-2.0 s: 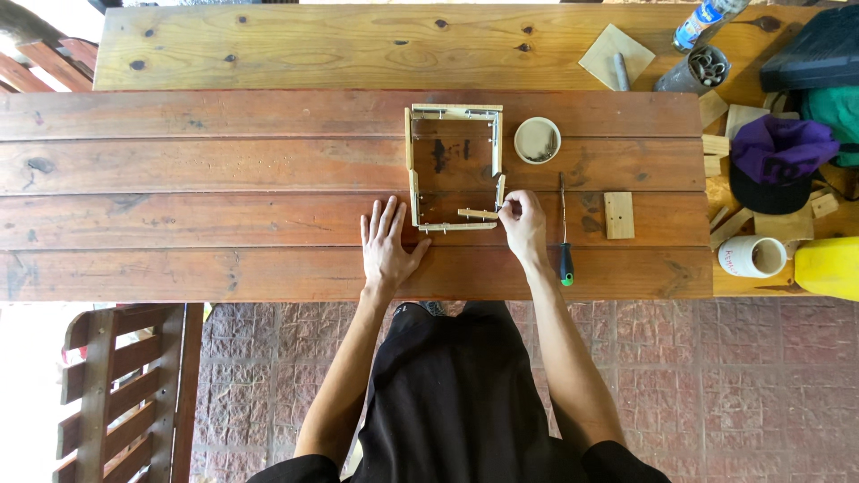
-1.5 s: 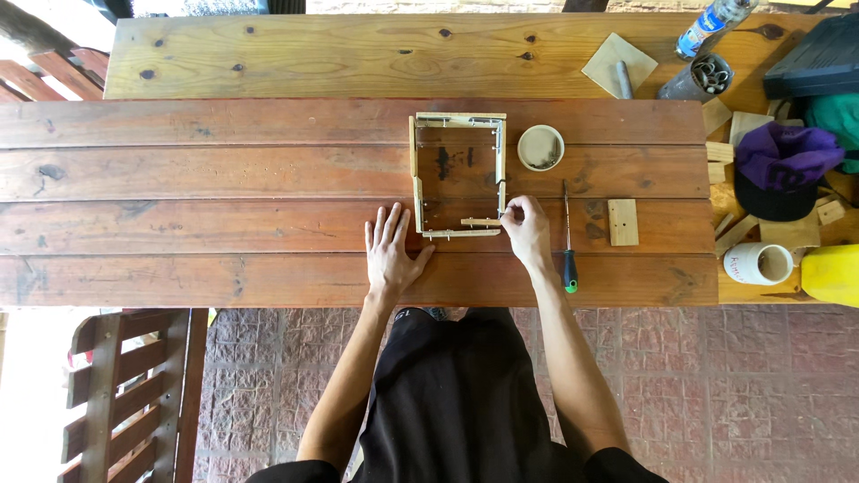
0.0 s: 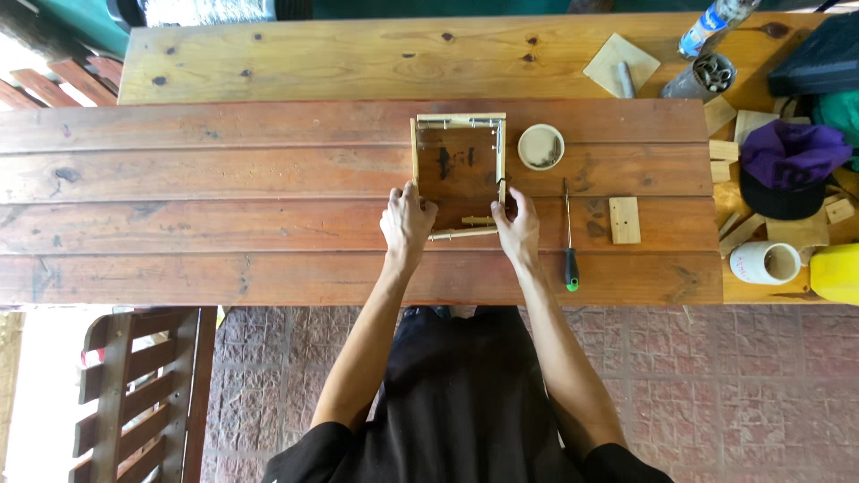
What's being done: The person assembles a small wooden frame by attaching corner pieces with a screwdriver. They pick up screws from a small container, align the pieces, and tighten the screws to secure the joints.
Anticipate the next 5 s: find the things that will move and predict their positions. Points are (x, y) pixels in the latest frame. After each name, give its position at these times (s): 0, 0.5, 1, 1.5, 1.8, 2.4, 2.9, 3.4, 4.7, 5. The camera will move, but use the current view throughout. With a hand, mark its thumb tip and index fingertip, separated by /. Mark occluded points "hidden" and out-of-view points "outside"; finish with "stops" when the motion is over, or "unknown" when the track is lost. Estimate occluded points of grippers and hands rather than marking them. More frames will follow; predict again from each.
left hand: (429, 209)/(414, 191) (437, 209)/(411, 188) (424, 213)/(412, 188) (442, 220)/(407, 194) (451, 246)/(408, 202) (445, 245)/(413, 204) (445, 245)/(411, 203) (444, 245)/(411, 204) (423, 258)/(392, 221) (423, 256)/(392, 219)
right hand: (492, 207)/(508, 193) (492, 205)/(508, 192) (493, 206)/(506, 194) (493, 205)/(506, 193) (493, 206)/(509, 193) (495, 209)/(510, 199) (489, 208)/(506, 197) (492, 203)/(507, 195) (510, 233)/(514, 220) (507, 237)/(511, 221)

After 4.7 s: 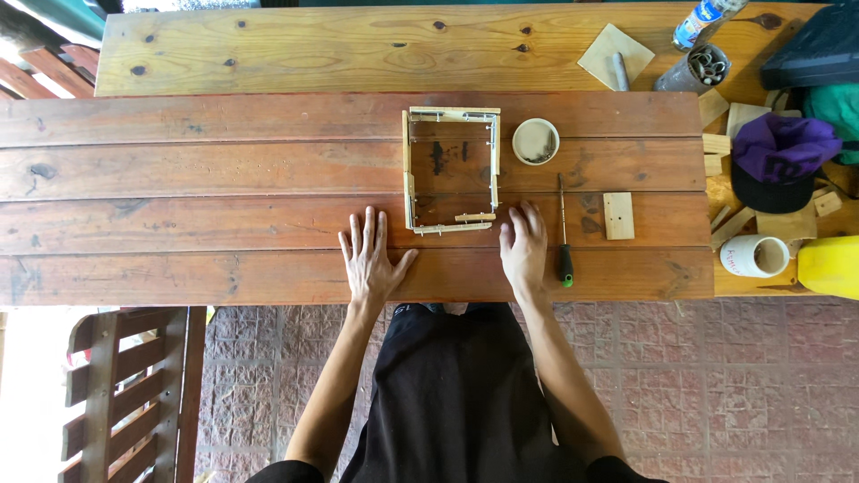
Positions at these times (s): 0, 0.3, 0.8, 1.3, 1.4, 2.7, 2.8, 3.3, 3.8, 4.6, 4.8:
left hand: (418, 252)/(385, 214) (418, 250)/(385, 213) (417, 252)/(386, 217) (419, 251)/(386, 215) (418, 251)/(386, 216) (414, 250)/(383, 216) (415, 251)/(384, 215) (415, 250)/(384, 214) (405, 244)/(384, 214) (412, 217)/(412, 222) (402, 218)/(397, 202)
right hand: (506, 227)/(509, 213) (502, 231)/(507, 215) (517, 216)/(523, 200) (601, 225)/(625, 209) (602, 225)/(623, 209) (521, 177)/(564, 148) (525, 196)/(547, 175) (499, 250)/(503, 233) (546, 260)/(552, 246) (552, 265)/(569, 249) (552, 264)/(569, 248)

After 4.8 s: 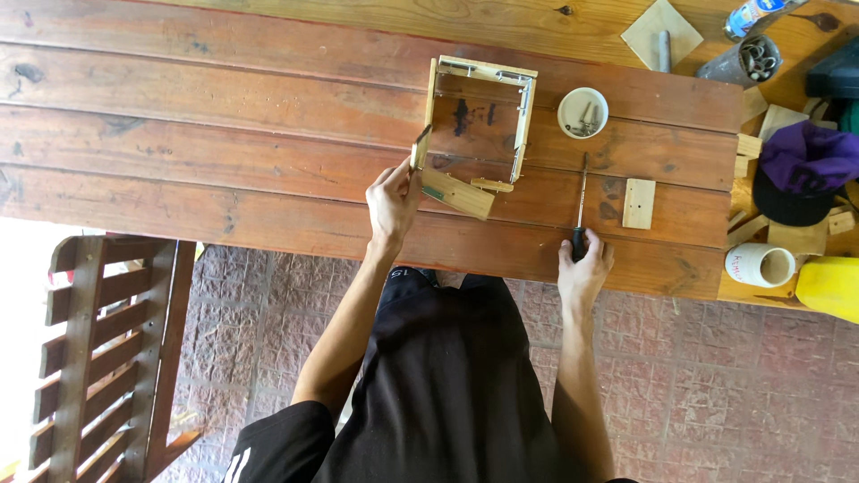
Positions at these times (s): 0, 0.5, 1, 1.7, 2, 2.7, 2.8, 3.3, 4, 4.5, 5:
screwdriver with black and green handle: (580, 225) (597, 229) (544, 205) (475, 187) (472, 208) (467, 237) (465, 236) (466, 237) (466, 236) (459, 239) (459, 239)
right hand: (563, 245)/(584, 231) (598, 241)/(621, 237) (580, 194)/(579, 177) (533, 179)/(517, 189) (521, 223)/(504, 221) (481, 257)/(482, 244) (481, 257)/(481, 245) (480, 258)/(480, 246) (480, 257)/(481, 246) (462, 261)/(471, 247) (463, 257)/(472, 252)

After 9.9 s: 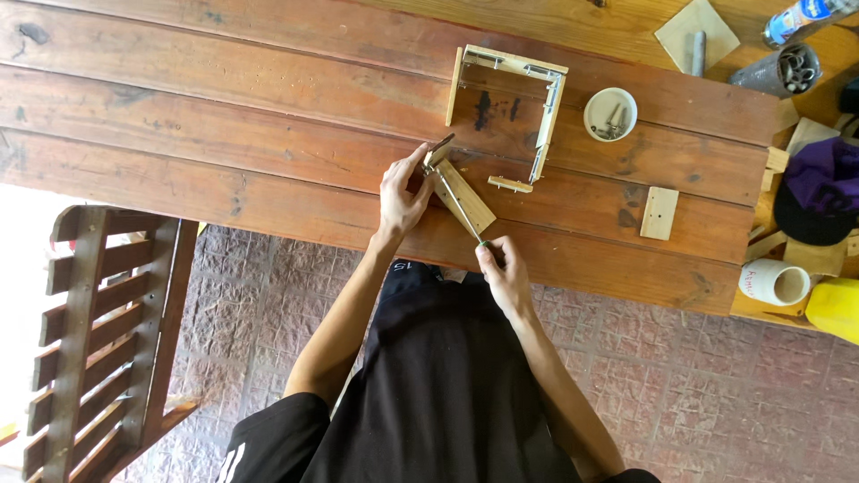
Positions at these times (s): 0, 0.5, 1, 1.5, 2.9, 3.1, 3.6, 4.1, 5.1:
screwdriver with black and green handle: (478, 237) (478, 236) (478, 236) (479, 235) (461, 239) stops
right hand: (482, 248)/(483, 253) (477, 249)/(486, 248) (478, 251)/(490, 238) (479, 253)/(490, 238) (466, 256)/(455, 252) (461, 253)/(461, 244) (459, 248)/(460, 242) (472, 243)/(460, 243) (456, 248)/(455, 242)

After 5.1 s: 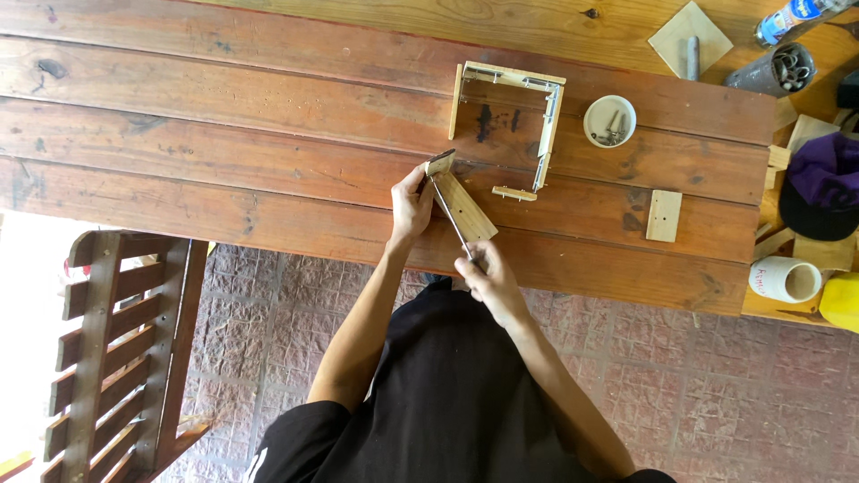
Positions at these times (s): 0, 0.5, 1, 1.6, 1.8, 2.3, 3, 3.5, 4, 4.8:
right hand: (465, 257)/(464, 251) (466, 260)/(475, 244) (477, 253)/(477, 248) (471, 262)/(478, 249) (471, 269)/(477, 249) (479, 264)/(477, 259) (483, 258)/(473, 256) (482, 257)/(474, 256) (483, 254)/(469, 258) (466, 264)/(477, 251)

